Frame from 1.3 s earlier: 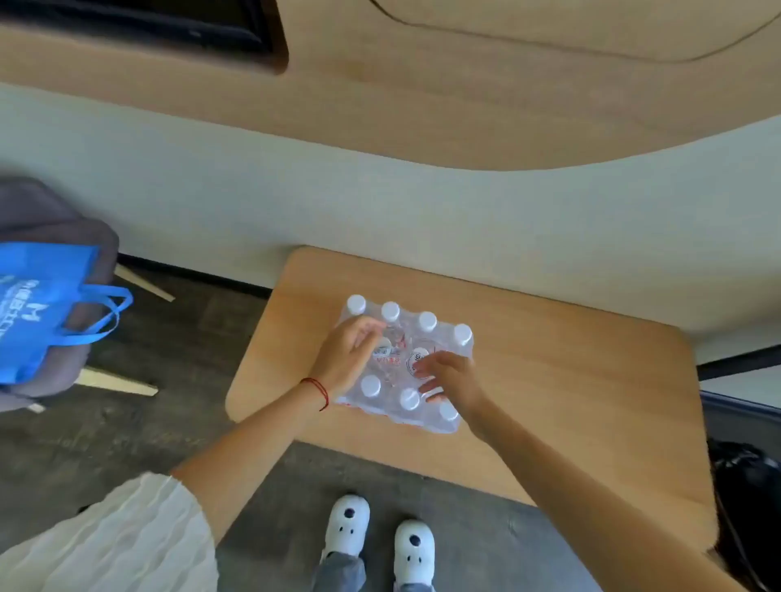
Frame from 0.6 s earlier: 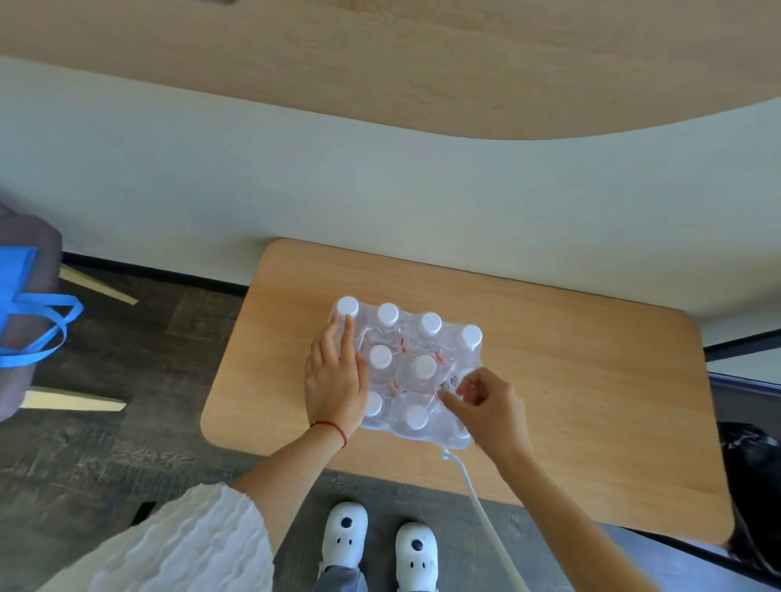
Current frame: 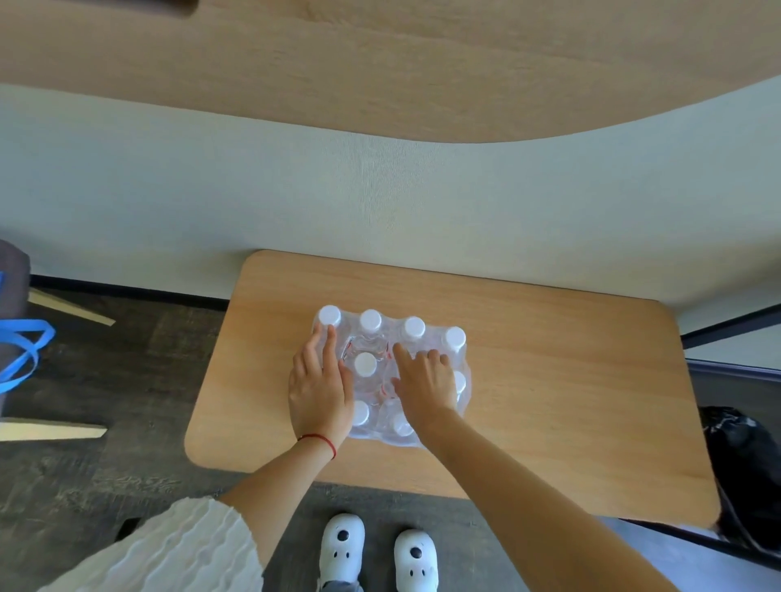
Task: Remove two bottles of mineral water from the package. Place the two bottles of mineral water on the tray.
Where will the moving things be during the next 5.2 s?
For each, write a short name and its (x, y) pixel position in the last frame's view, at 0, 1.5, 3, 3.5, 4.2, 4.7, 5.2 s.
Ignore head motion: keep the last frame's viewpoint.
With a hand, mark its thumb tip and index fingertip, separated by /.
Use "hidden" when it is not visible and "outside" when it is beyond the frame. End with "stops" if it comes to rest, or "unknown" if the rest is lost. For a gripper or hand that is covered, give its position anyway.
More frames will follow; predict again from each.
clear water bottle with white cap: hidden (304, 366) outside hidden hidden hidden outside
left hand: (340, 370)/(330, 332) (333, 396)/(319, 337) outside unknown
right hand: (400, 370)/(401, 342) (370, 371)/(376, 347) unknown

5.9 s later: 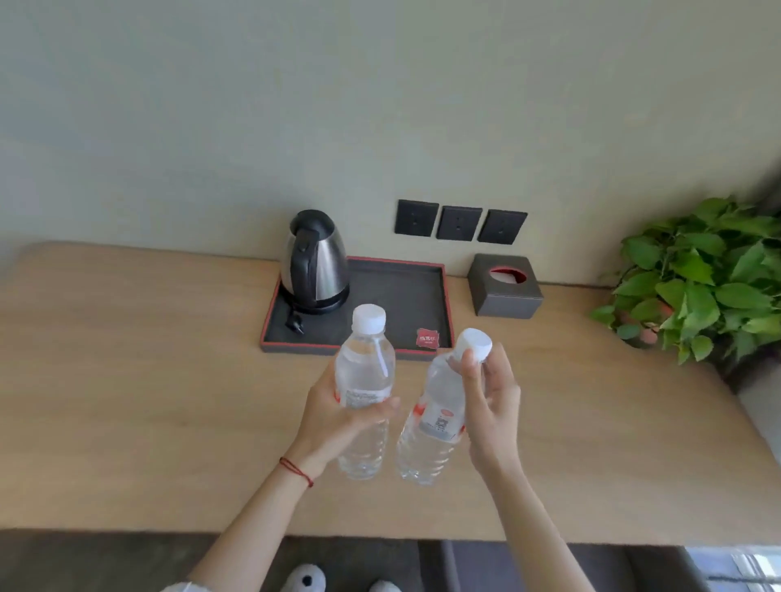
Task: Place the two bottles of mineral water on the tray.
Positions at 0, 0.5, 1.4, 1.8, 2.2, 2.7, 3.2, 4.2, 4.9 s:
clear water bottle with white cap: (365, 393) (374, 381) (383, 379) (381, 378) (382, 374) (384, 374) (384, 367) (391, 254) (389, 247)
clear water bottle with white cap: (439, 413) (425, 385) (430, 389) (431, 378) (428, 280) (422, 249) stops
left hand: (396, 405)/(377, 373) (401, 401)/(378, 362) (413, 355)/(405, 339) (397, 344)/(381, 358) (401, 347)/(387, 355) (395, 350)/(391, 362) (406, 345)/(399, 357) (400, 229)/(388, 221) (407, 215)/(389, 211)
right hand: (466, 349)/(452, 360) (430, 358)/(422, 354) (422, 371)/(443, 361) (433, 347)/(450, 342) (435, 248)/(450, 244) (429, 221)/(430, 212) (429, 213)/(426, 204) (435, 216)/(433, 206) (428, 215)/(423, 204)

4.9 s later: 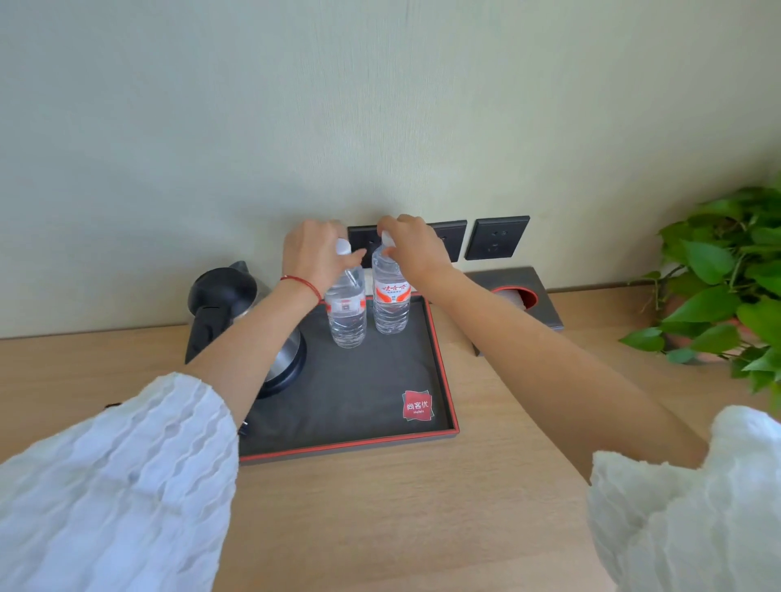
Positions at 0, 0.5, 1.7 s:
left hand: (364, 251)/(336, 247) (355, 270)/(351, 248) (364, 277)/(329, 241)

